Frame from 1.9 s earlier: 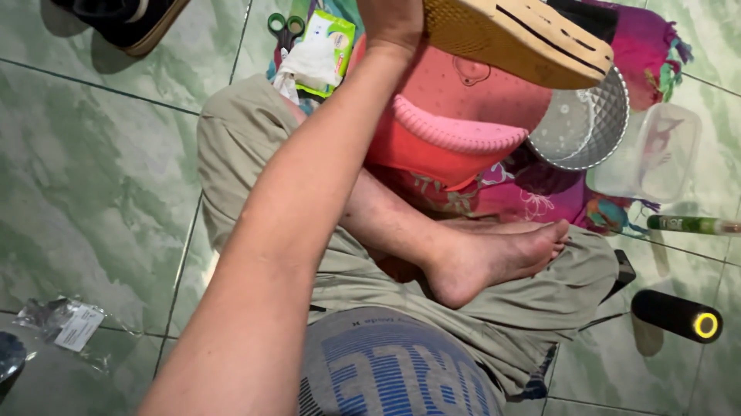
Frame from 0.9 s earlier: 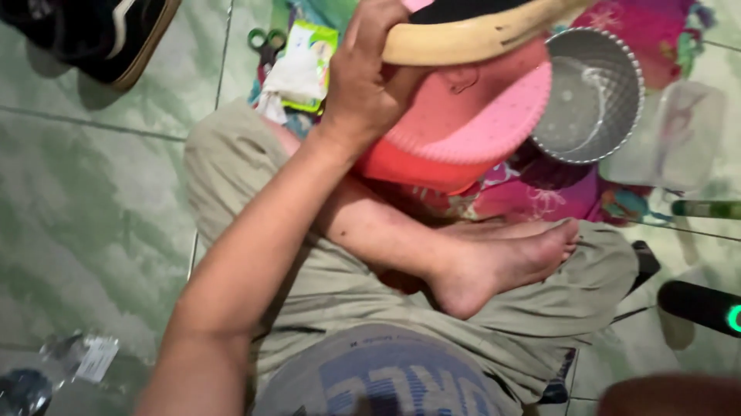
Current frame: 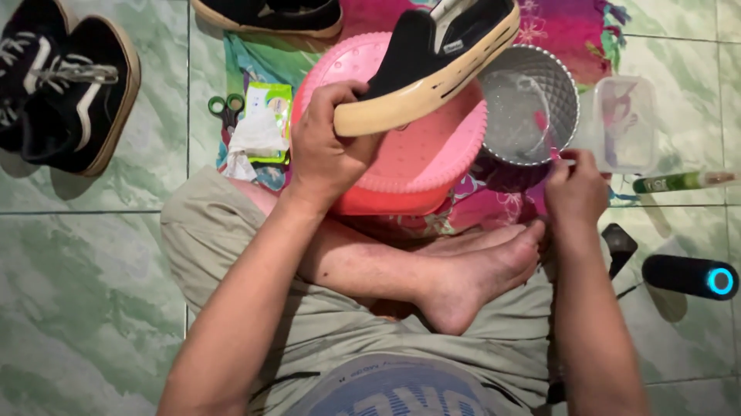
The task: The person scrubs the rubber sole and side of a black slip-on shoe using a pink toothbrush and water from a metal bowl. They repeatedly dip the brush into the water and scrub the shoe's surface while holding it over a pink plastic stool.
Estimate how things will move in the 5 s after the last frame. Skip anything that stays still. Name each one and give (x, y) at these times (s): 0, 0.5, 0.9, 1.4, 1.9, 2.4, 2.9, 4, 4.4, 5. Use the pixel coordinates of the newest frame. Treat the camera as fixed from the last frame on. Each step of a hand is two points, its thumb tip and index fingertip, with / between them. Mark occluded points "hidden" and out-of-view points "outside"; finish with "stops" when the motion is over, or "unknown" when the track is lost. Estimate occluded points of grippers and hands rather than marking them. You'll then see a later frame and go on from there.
black slip-on shoe: (434, 64) (439, 61) (441, 61) (436, 64) (439, 64) (438, 67) (438, 66) (442, 70) stops
pink toothbrush: (551, 144) (572, 140) (442, 147) (478, 136) (490, 108) (479, 97) (477, 85) (421, 134) (439, 141) (438, 137)
left hand: (385, 121)/(354, 101) (397, 129)/(370, 112) (394, 132)/(375, 118) (391, 129)/(374, 121) (387, 134)/(372, 115) (387, 136)/(372, 117) (391, 136)/(373, 116) (392, 138)/(374, 115) (400, 134)/(373, 121) (395, 132)/(372, 121)
right hand: (564, 164)/(562, 157) (573, 168)/(578, 151) (467, 184)/(456, 169) (496, 167)/(499, 156) (527, 94)/(522, 98) (531, 74)/(515, 77) (525, 60)/(511, 63) (467, 128)/(435, 124) (471, 143)/(462, 138) (457, 138)/(458, 132)

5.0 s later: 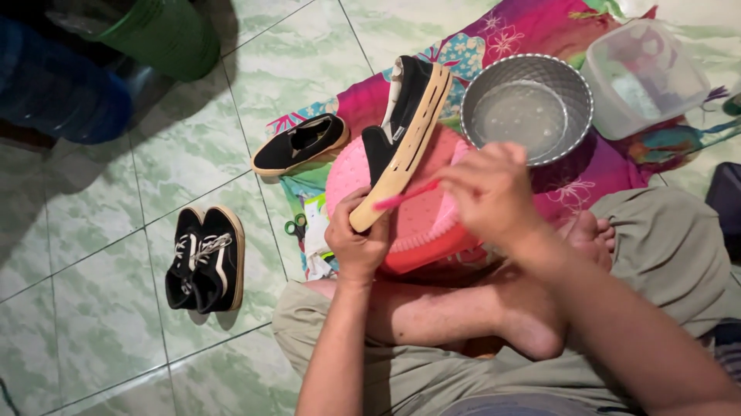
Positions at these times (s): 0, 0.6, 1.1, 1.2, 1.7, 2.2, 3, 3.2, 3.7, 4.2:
pink toothbrush: (421, 190) (450, 173) (440, 171) (413, 196) (397, 226) (402, 227) (416, 232) (388, 250) (401, 238) (427, 183)
left hand: (388, 202)/(368, 202) (391, 202)/(371, 202) (391, 202)/(369, 202) (391, 202)/(367, 200) (396, 209)/(368, 204) (398, 205)/(372, 198) (398, 211)/(373, 202) (391, 212)/(372, 203) (396, 212)/(374, 204) (398, 214)/(376, 202)
right hand: (437, 183)/(434, 179) (469, 172)/(465, 168) (463, 170)/(460, 165) (452, 199)/(426, 193) (438, 252)/(412, 238) (449, 249)/(414, 227) (435, 309)/(442, 238) (418, 270)/(398, 252) (434, 273)/(418, 243) (486, 182)/(431, 162)

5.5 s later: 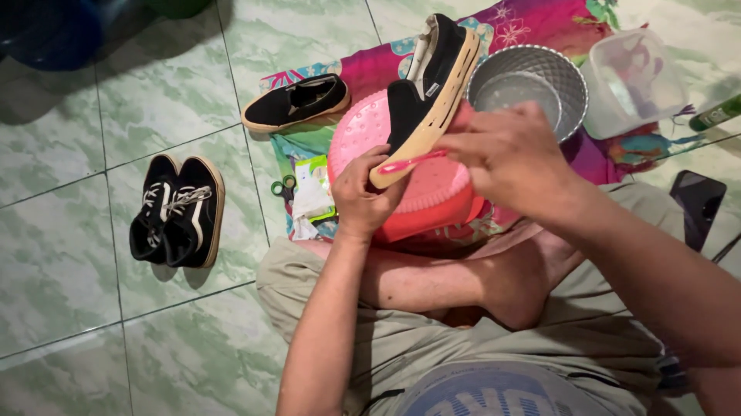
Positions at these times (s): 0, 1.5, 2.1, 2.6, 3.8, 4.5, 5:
pink toothbrush: (428, 156) (448, 146) (466, 124) (461, 131) (386, 182) (401, 158) (406, 160)
right hand: (468, 153)/(431, 141) (468, 149)/(452, 142) (491, 125)/(480, 117) (515, 124)/(476, 118) (414, 163)/(414, 165) (431, 138)/(437, 149) (433, 156)/(423, 151)

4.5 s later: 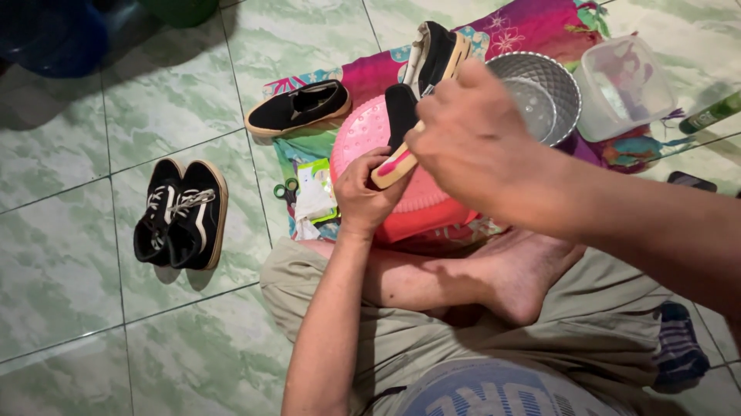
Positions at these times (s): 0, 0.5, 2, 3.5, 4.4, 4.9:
pink toothbrush: (402, 158) (406, 161) (436, 144) (429, 144) (437, 154) (457, 132)
right hand: (430, 139)/(436, 149) (432, 156)/(422, 151) (447, 143)/(437, 136) (467, 152)/(449, 149) (452, 158)/(445, 149) (467, 138)/(463, 132)

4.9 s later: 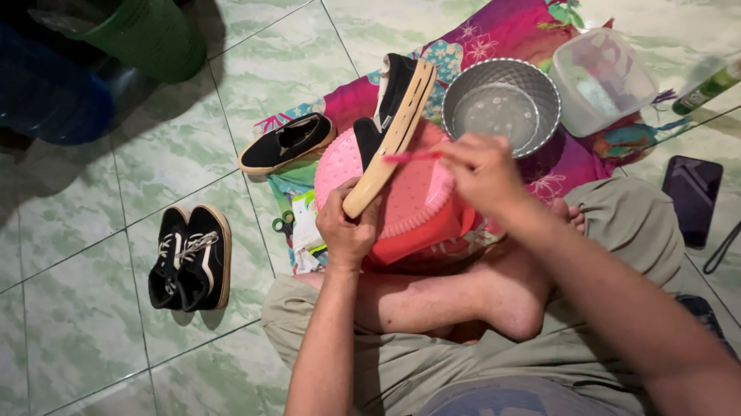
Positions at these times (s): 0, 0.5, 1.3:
pink toothbrush: (428, 155) (428, 156) (379, 215)
right hand: (439, 159)/(433, 155) (447, 156)/(436, 148) (411, 211)/(392, 209)

